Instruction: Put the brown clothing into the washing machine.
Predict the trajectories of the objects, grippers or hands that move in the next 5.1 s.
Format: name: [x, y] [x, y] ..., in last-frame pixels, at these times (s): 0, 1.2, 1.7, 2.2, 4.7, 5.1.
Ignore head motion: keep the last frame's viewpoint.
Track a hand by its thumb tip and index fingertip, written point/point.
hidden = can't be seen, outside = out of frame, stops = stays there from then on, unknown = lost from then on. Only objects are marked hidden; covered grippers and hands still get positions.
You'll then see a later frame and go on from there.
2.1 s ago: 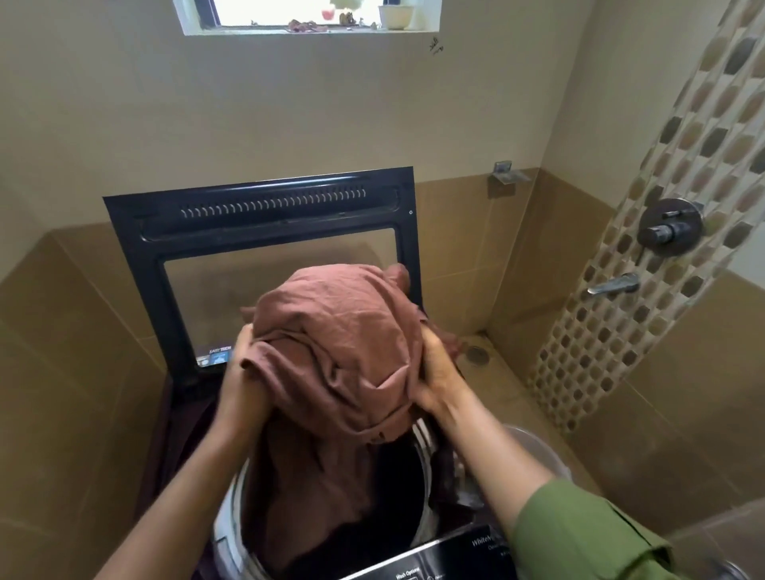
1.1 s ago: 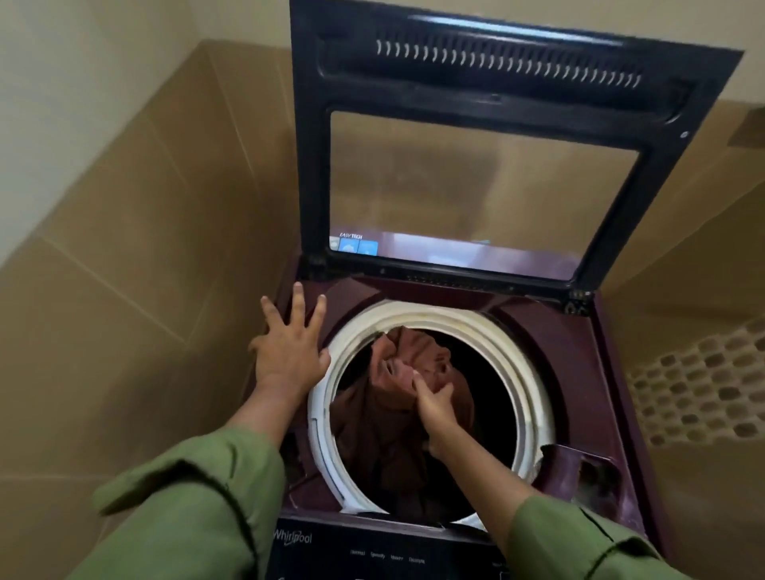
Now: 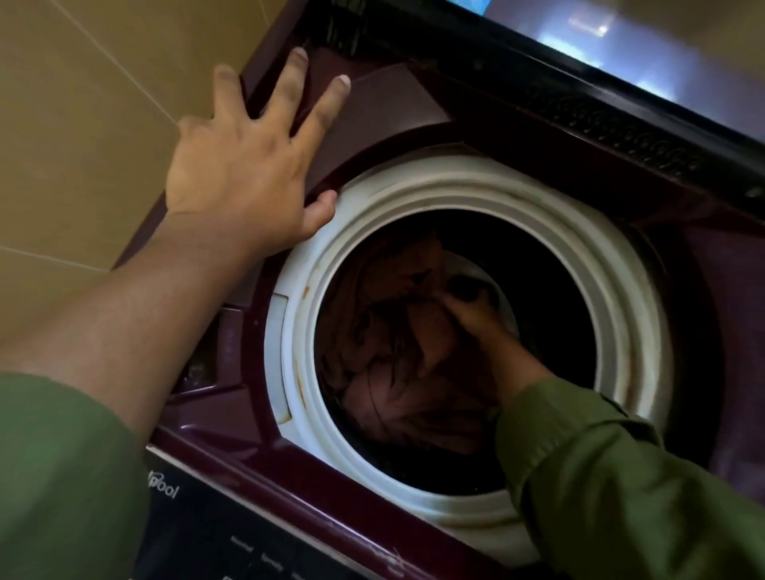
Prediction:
brown cloth: [400, 347] [392, 338] [393, 328] [394, 320] hidden [380, 319]

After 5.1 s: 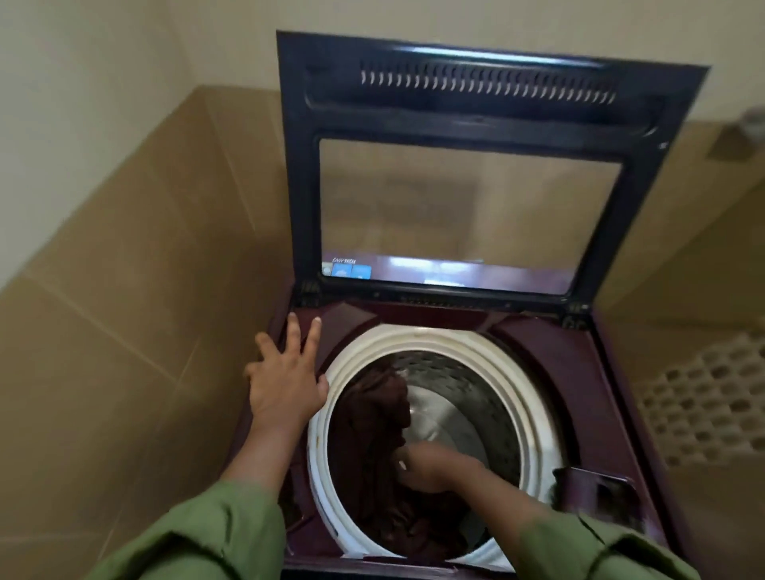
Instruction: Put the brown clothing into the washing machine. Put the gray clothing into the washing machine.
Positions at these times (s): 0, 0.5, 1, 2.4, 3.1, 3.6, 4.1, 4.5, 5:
brown cloth: [373, 454] [381, 432] [381, 432] hidden hidden hidden hidden hidden hidden
light gray cloth: hidden hidden [560, 510] [560, 510] [555, 502] [629, 516] outside outside outside
left hand: [327, 375]/[312, 318] [373, 388]/[373, 395] [728, 567]/outside [632, 515]/[626, 519] [581, 528]/[575, 527] [662, 525]/[651, 516] outside outside unknown
right hand: [400, 474]/[399, 473] [486, 491]/[480, 499] outside [659, 562]/[650, 544] [600, 519]/[602, 521] [685, 505]/[680, 492] outside outside unknown

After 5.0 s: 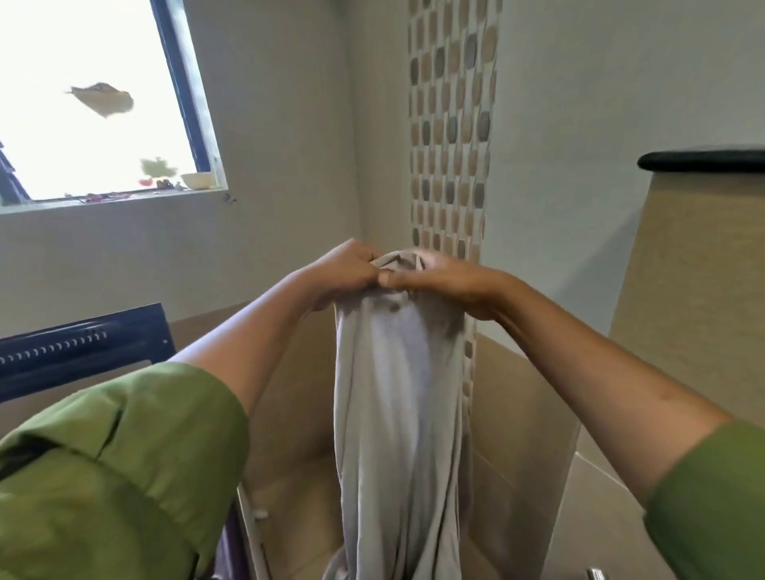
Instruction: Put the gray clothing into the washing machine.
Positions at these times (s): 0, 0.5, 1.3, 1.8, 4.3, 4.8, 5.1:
light gray cloth: [398, 419] [394, 378] [330, 381] [356, 394] [311, 378] [310, 394] [298, 385]
left hand: [405, 281]/[387, 286] [365, 359]/[362, 362] [292, 243]/[297, 245] [310, 404]/[320, 395] [282, 239]/[296, 250] [273, 238]/[268, 245] [242, 209]/[241, 211]
right hand: [379, 283]/[382, 275] [372, 200]/[368, 204] [379, 217]/[378, 224] [355, 229]/[358, 234] [298, 246]/[285, 253] [307, 295]/[307, 283] [349, 379]/[343, 382]

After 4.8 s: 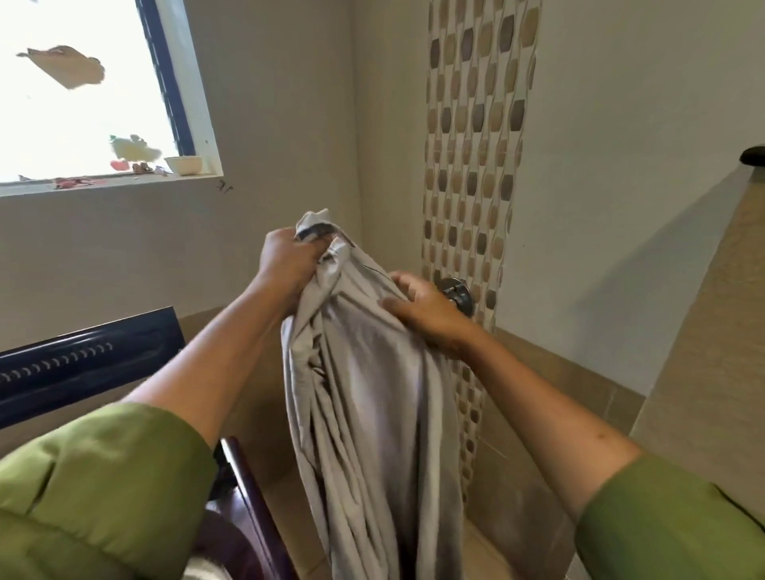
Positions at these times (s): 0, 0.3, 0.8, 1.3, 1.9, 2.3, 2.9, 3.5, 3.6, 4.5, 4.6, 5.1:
light gray cloth: [373, 407] [353, 396] [385, 407] [349, 391] [385, 411] [371, 408] [364, 395] [361, 404] [353, 400] [364, 413] [366, 413] [343, 408]
left hand: [332, 234]/[329, 241] [304, 200]/[301, 202] [321, 212]/[331, 202] [333, 219]/[329, 217] [342, 228]/[356, 232] [383, 256]/[378, 253] [289, 225]/[286, 225] [373, 263]/[368, 256] [367, 251]/[361, 246] [310, 242]/[298, 240] [312, 241]/[303, 239] [337, 246]/[330, 244]
right hand: [377, 298]/[372, 284] [407, 386]/[403, 390] [323, 197]/[325, 223] [391, 373]/[390, 371] [357, 224]/[351, 226] [371, 274]/[370, 270] [476, 287]/[465, 290] [381, 334]/[380, 323] [392, 378]/[397, 379] [424, 329]/[415, 323] [440, 314]/[433, 319] [355, 373]/[361, 377]

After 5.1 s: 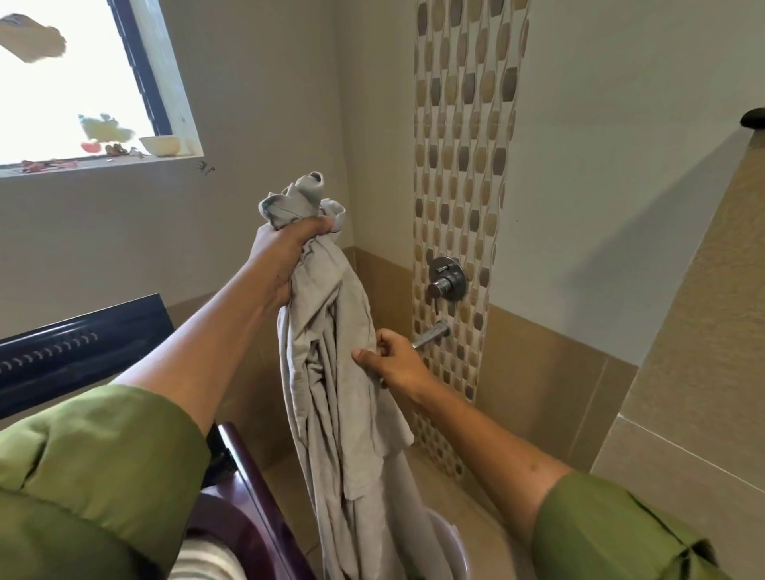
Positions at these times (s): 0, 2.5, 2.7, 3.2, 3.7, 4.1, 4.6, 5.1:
light gray cloth: [343, 389] [325, 393] [298, 414] [248, 436] outside outside outside outside
left hand: [331, 223]/[323, 221] outside outside outside [25, 563]/[22, 572] [68, 572]/[46, 525] [51, 535]/[43, 537] [107, 534]/[116, 494]
right hand: [354, 354]/[359, 358] [371, 415]/[391, 436] [411, 466]/[382, 462] [264, 418]/[245, 405] [110, 513]/[114, 504] [123, 512]/[131, 500] [218, 558]/[232, 529] [104, 510]/[97, 447]

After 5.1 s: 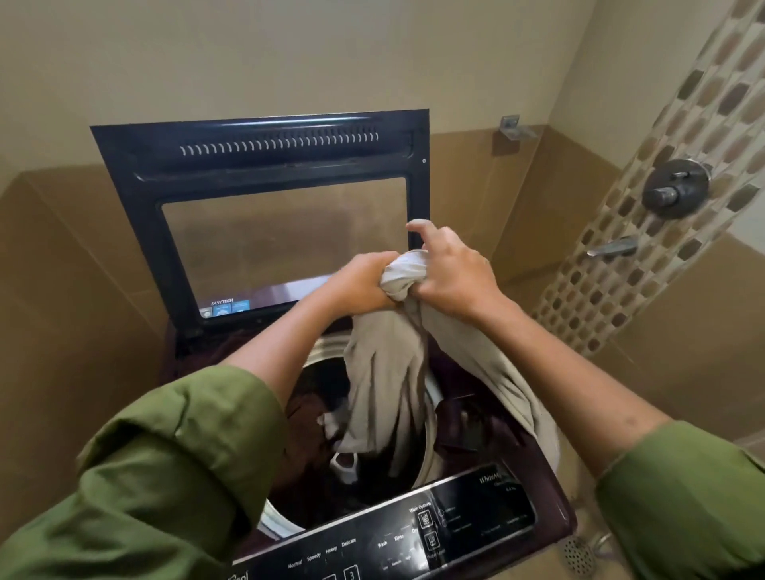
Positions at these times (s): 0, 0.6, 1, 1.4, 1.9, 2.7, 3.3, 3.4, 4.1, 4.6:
light gray cloth: [397, 353] [435, 343] [439, 328] [514, 238] [558, 217] [387, 391] [403, 426] [402, 429] [390, 428] [375, 461]
left hand: [401, 300]/[408, 273] [450, 330]/[448, 244] [459, 269]/[487, 257] [425, 253]/[435, 238] [411, 272]/[413, 242] [338, 368]/[337, 370] [258, 377]/[281, 365] [251, 383]/[275, 373] [244, 387]/[245, 396] [254, 384]/[252, 386]
right hand: [412, 280]/[407, 230] [477, 256]/[486, 252] [491, 370]/[497, 344] [697, 218]/[686, 217] [674, 168]/[667, 157] [379, 320]/[371, 306] [400, 439]/[392, 418] [404, 463]/[401, 435] [406, 416]/[410, 405] [375, 503]/[375, 466]

